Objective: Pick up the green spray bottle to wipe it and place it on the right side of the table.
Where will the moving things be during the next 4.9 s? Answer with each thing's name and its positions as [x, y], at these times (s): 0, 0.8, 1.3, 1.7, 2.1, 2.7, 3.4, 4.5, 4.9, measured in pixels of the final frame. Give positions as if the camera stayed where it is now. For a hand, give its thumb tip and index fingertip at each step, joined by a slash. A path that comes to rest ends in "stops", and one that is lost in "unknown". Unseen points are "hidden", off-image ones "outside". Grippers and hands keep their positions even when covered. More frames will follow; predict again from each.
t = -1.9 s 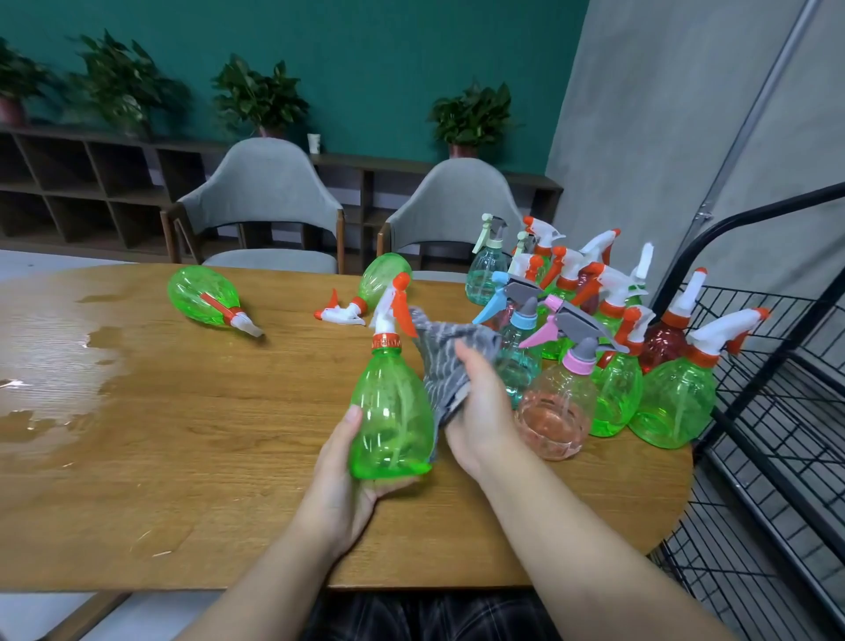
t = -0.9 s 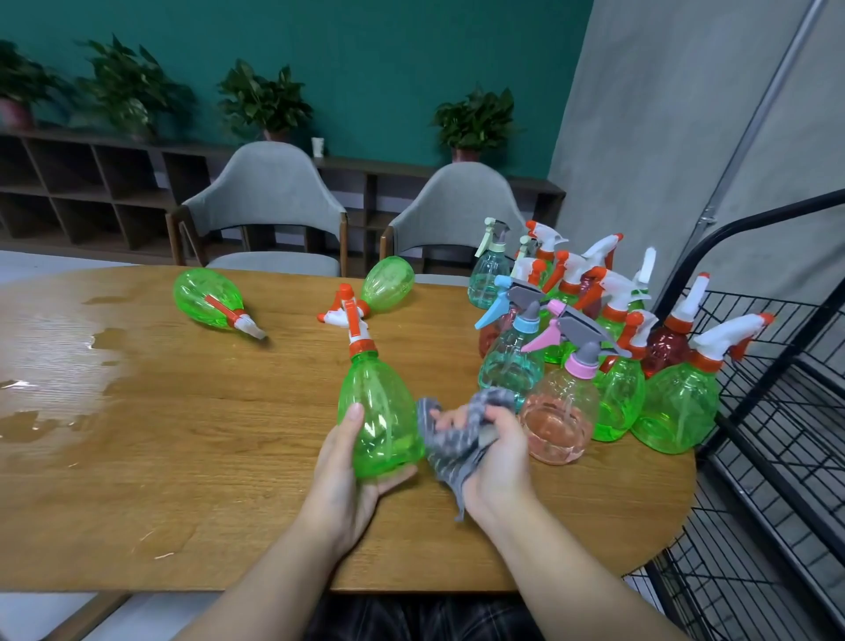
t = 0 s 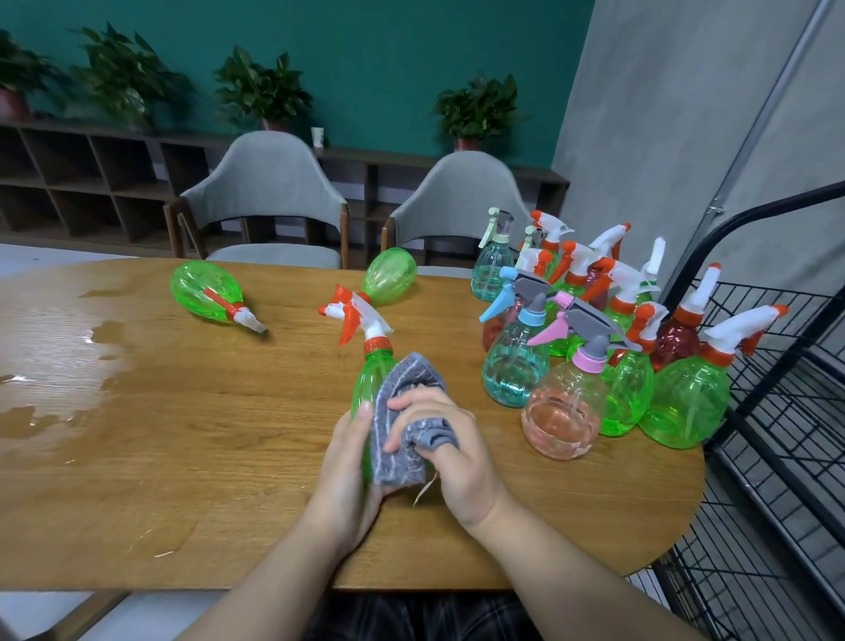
green spray bottle: [372, 400] [381, 409] [358, 389] [352, 367] [357, 360] [404, 401] [412, 447] [429, 433] [425, 454]
gray striped cloth: [407, 420] [405, 379] [389, 449] [424, 412] [433, 421] [487, 370] [387, 322] [456, 297] [416, 331]
left hand: [374, 393]/[394, 398] [365, 399]/[404, 392] [348, 403]/[415, 399] [367, 379]/[400, 376] [412, 403]/[373, 356] [420, 455]/[420, 408] [439, 458]/[407, 400] [446, 464]/[414, 395] [435, 472]/[413, 410]
right hand: [411, 440]/[382, 443] [397, 401]/[374, 359] [371, 503]/[363, 424] [384, 435]/[408, 384] [451, 380]/[392, 371] [482, 346]/[456, 345] [350, 334]/[394, 265] [433, 291]/[458, 270] [374, 384]/[381, 365]

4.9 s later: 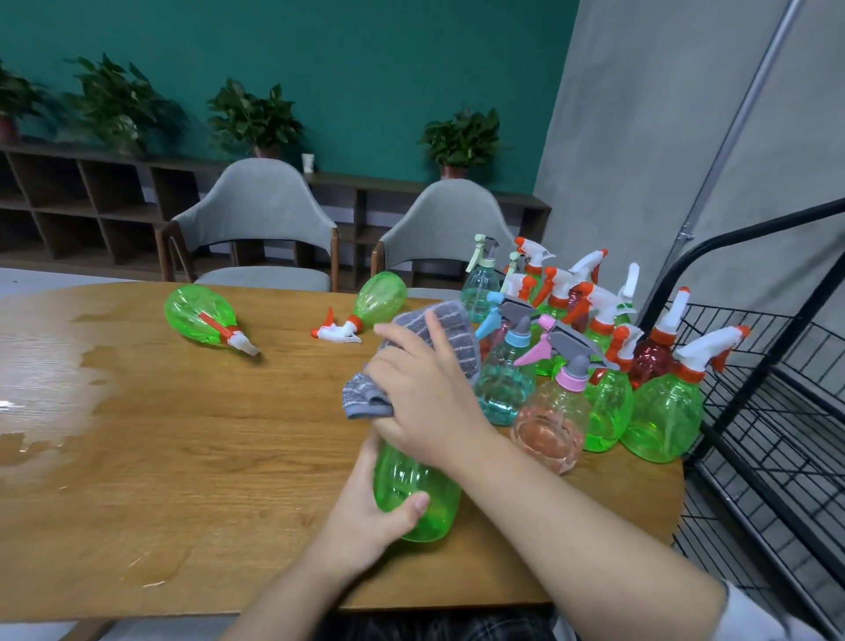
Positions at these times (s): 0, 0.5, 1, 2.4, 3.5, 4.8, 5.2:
green spray bottle: [419, 473] [422, 435] [570, 457] [654, 440] [645, 448] stops
green spray bottle: [374, 303] [374, 303] [374, 303] [374, 303] [374, 303] [363, 316] [344, 313]
gray striped cloth: [409, 354] [455, 432] [618, 454] [644, 476] [396, 406] [398, 397] [398, 396]
left hand: [429, 490]/[406, 430] [453, 506]/[420, 428] [610, 518]/[553, 449] [579, 485]/[595, 440] [340, 406]/[345, 381] [365, 349]/[358, 347] [334, 295]/[333, 289]
right hand: [370, 405]/[375, 387] [442, 445]/[454, 443] [599, 465]/[621, 469] [635, 481]/[655, 502] [389, 429]/[383, 374] [395, 405]/[384, 365] [392, 401]/[388, 371]

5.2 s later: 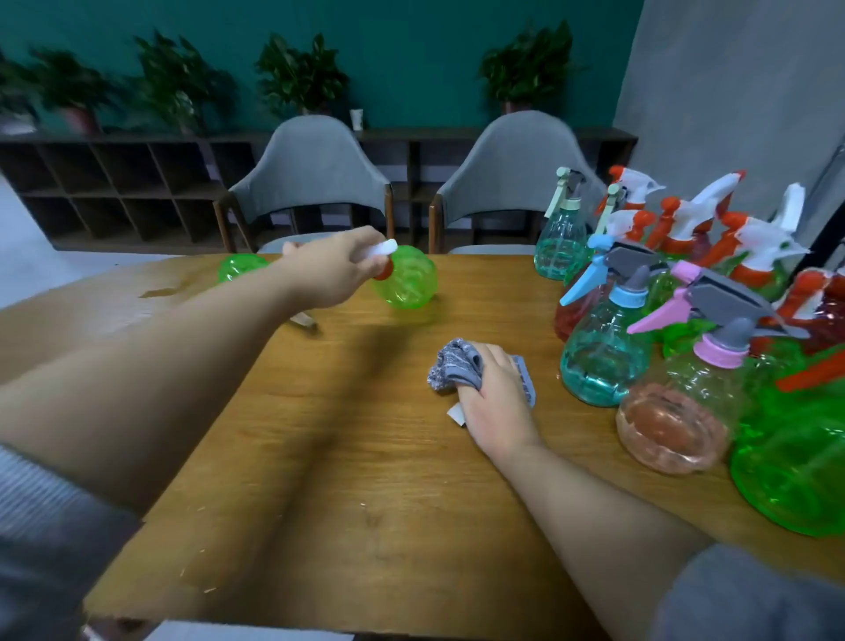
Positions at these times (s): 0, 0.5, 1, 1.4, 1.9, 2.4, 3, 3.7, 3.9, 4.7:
green spray bottle: [400, 274] [404, 306] [430, 352] [440, 386] [450, 400] [455, 431] [450, 406] [469, 415] [462, 422] [471, 412]
gray striped cloth: [469, 370] [498, 347] [463, 444] [508, 448] [561, 363] [449, 378] [493, 481] [488, 355] [468, 389] [572, 426]
left hand: [387, 251]/[386, 246] [336, 198]/[336, 250] [379, 317]/[371, 289] [476, 418]/[425, 371] [480, 441]/[440, 370] [400, 433]/[453, 375] [402, 397]/[461, 390] [441, 415]/[473, 391] [436, 412]/[468, 388] [453, 419]/[461, 410]
right hand: [462, 376]/[455, 341] [515, 321]/[477, 322] [492, 366]/[450, 365] [502, 388]/[461, 398] [532, 360]/[529, 407] [463, 408]/[418, 359] [506, 525]/[466, 521] [472, 364]/[455, 306] [478, 419]/[440, 358] [588, 385]/[563, 387]

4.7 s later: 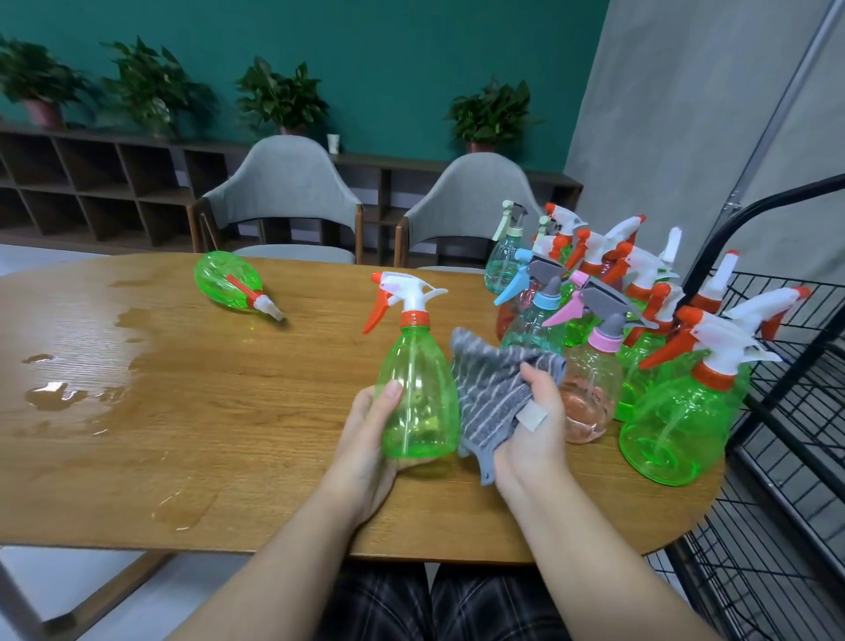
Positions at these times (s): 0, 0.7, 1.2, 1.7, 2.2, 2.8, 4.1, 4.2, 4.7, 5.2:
green spray bottle: [417, 383] [411, 392] [402, 376] [424, 383] [411, 388] [414, 378] [398, 373] [400, 372] [396, 391] [401, 373]
gray striped cloth: [494, 391] [429, 387] [434, 427] [478, 340] [430, 390] [495, 384] [486, 362] [483, 343] [402, 367] [432, 420]
left hand: [402, 382]/[410, 386] [370, 374]/[423, 371] [399, 372]/[398, 381] [403, 381]/[412, 378] [365, 374]/[423, 373] [402, 373]/[414, 381] [385, 373]/[397, 374] [378, 378]/[403, 373] [360, 372]/[413, 361] [413, 383]/[401, 370]
right hand: [507, 360]/[488, 361] [426, 414]/[387, 399] [438, 438]/[410, 456] [447, 341]/[439, 331] [433, 428]/[386, 405] [508, 360]/[499, 362] [514, 324]/[495, 329] [489, 313]/[472, 322] [419, 391]/[376, 358] [432, 421]/[404, 427]

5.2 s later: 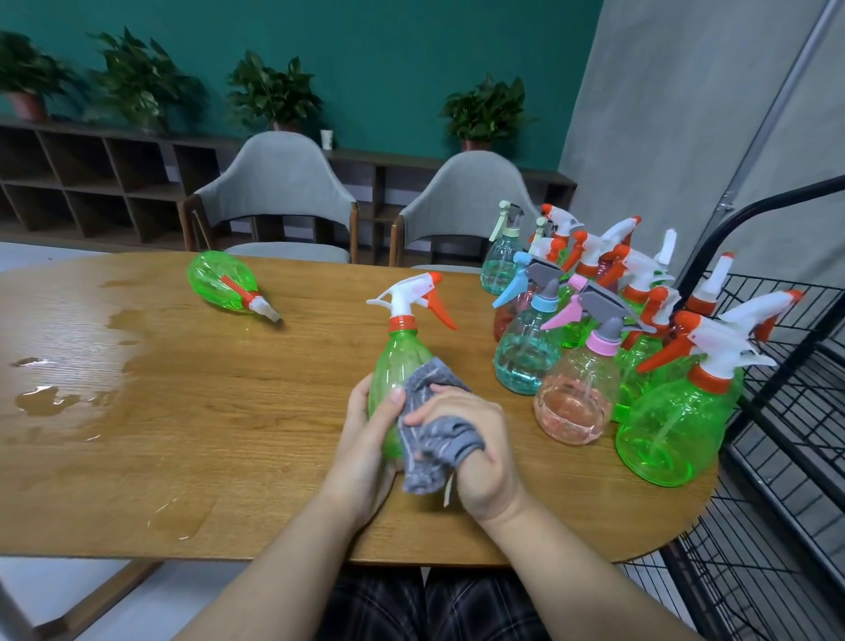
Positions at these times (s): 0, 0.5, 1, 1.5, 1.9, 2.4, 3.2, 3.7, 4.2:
green spray bottle: [400, 377] [420, 382] [396, 379] [404, 379] [403, 389] [391, 378] [399, 400] [392, 377] [410, 393]
gray striped cloth: [433, 426] [460, 336] [424, 403] [482, 393] [421, 362] [413, 416] [415, 372] [448, 431] [417, 339]
left hand: [412, 387]/[400, 373] [388, 381]/[410, 371] [362, 376]/[423, 376] [378, 383]/[406, 379] [384, 387]/[417, 373] [366, 365]/[414, 380] [376, 387]/[418, 378] [395, 381]/[396, 380] [393, 387]/[417, 370]
right hand: [434, 427]/[405, 432] [450, 334]/[436, 343] [422, 427]/[385, 413] [491, 360]/[479, 367] [422, 382]/[399, 326] [418, 438]/[391, 437] [417, 393]/[382, 360] [439, 426]/[424, 431] [411, 362]/[389, 340]

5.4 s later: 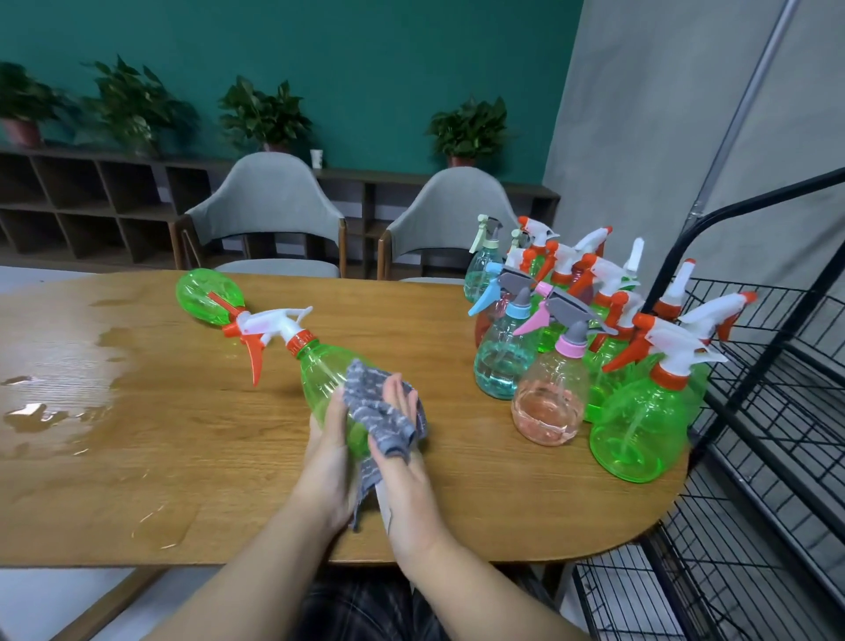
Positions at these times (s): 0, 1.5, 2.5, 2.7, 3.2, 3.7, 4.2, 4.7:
green spray bottle: [330, 379] [407, 431] [423, 420] [427, 423] [423, 437] [414, 422] [468, 411] [553, 439]
gray striped cloth: [382, 418] [364, 309] [411, 278] [370, 304] [382, 339] [424, 372] [531, 390] [636, 431]
left hand: [353, 380]/[361, 385] [428, 429]/[400, 380] [434, 443]/[418, 388] [436, 446]/[418, 398] [431, 442]/[414, 401] [438, 445]/[413, 390] [487, 442]/[452, 379] [575, 478]/[525, 392]
right hand: [357, 425]/[378, 374] [351, 327]/[369, 259] [401, 269]/[412, 300] [363, 311]/[363, 284] [348, 370]/[364, 364] [415, 403]/[398, 367] [513, 382]/[532, 425] [628, 410]/[669, 446]

